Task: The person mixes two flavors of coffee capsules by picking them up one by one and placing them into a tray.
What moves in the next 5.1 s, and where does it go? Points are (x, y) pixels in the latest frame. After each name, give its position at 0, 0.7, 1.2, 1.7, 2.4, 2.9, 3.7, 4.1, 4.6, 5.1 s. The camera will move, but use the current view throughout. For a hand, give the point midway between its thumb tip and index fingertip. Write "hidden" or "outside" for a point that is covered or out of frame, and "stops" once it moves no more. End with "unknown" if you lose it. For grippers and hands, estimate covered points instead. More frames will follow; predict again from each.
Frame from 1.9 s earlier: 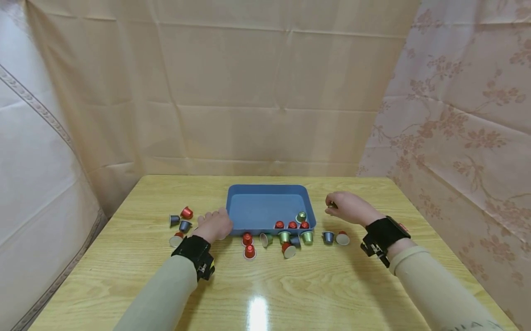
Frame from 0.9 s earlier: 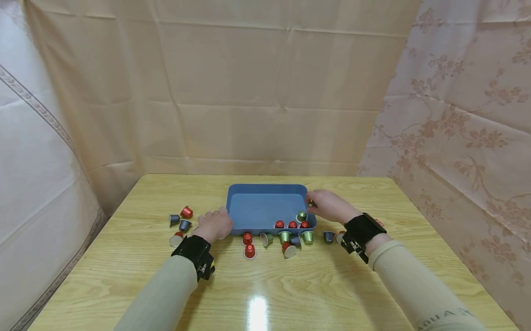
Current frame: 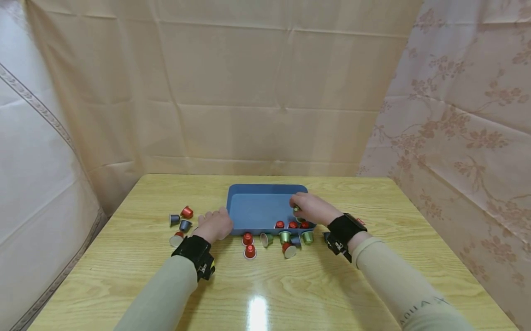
red coffee capsule: (342, 238) (342, 238) (342, 238) (342, 238) (342, 238) (342, 238) (346, 241) (346, 240) (340, 222) (332, 212)
right hand: (292, 211) (288, 213) (290, 214) (302, 211) (323, 218) (334, 224) (336, 236) (339, 237) (338, 228) (327, 217)

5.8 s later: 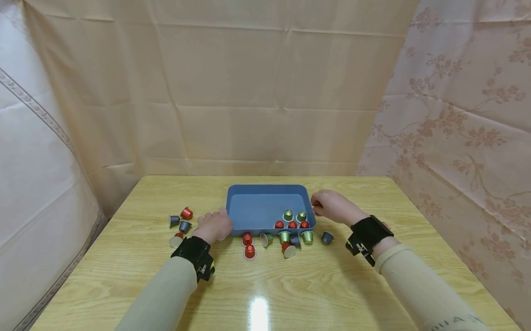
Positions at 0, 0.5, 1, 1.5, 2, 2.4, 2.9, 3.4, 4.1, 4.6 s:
red coffee capsule: (315, 205) (304, 201) (293, 201) (295, 202) (297, 204) stops

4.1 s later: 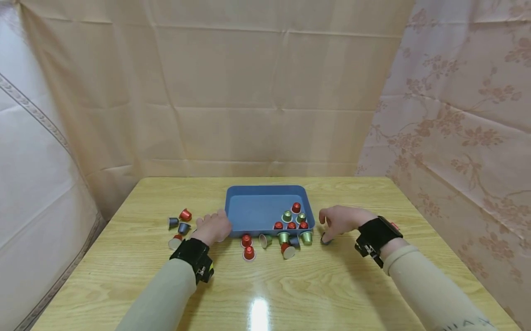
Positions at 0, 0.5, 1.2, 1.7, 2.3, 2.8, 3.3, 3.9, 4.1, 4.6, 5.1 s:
dark blue coffee capsule: (325, 238) (325, 236) (326, 231) (325, 224) (319, 210) (310, 204) (297, 204) (284, 207) (281, 208) (278, 210) (276, 211)
right hand: (323, 231) (323, 236) (324, 234) (320, 228) (315, 213) (305, 209) (294, 208) (280, 210) (278, 210) stops

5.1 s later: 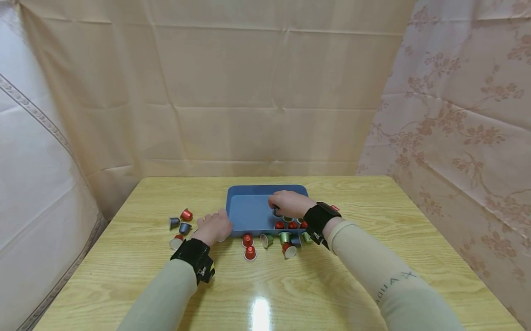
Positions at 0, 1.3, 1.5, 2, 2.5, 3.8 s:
left hand: (227, 224) (227, 223) (227, 223) (227, 224) (227, 225) (202, 200)
right hand: (275, 211) (285, 202) (296, 201) (309, 203) (311, 210) (312, 212)

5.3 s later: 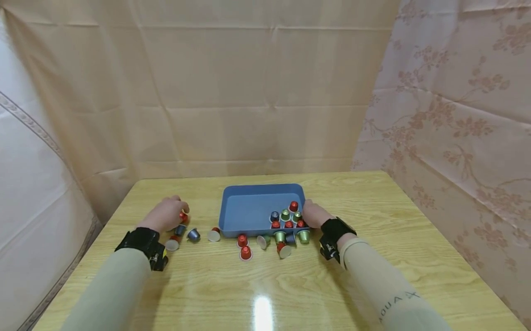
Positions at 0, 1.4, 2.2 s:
red coffee capsule: (183, 218) (191, 196) (229, 186)
left hand: (185, 215) (196, 198) (235, 187)

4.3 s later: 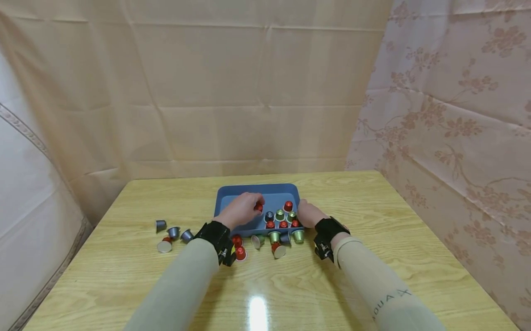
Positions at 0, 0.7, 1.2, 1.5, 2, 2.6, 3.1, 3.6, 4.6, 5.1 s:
dark blue coffee capsule: (161, 225) (161, 225) (161, 225) (161, 225) (161, 225) (162, 227) (164, 223) (165, 218) (216, 194) (234, 199)
left hand: (264, 209) (261, 209) (239, 202) (219, 199) (184, 199) (170, 218) (166, 223) (167, 220) (222, 195) (240, 202)

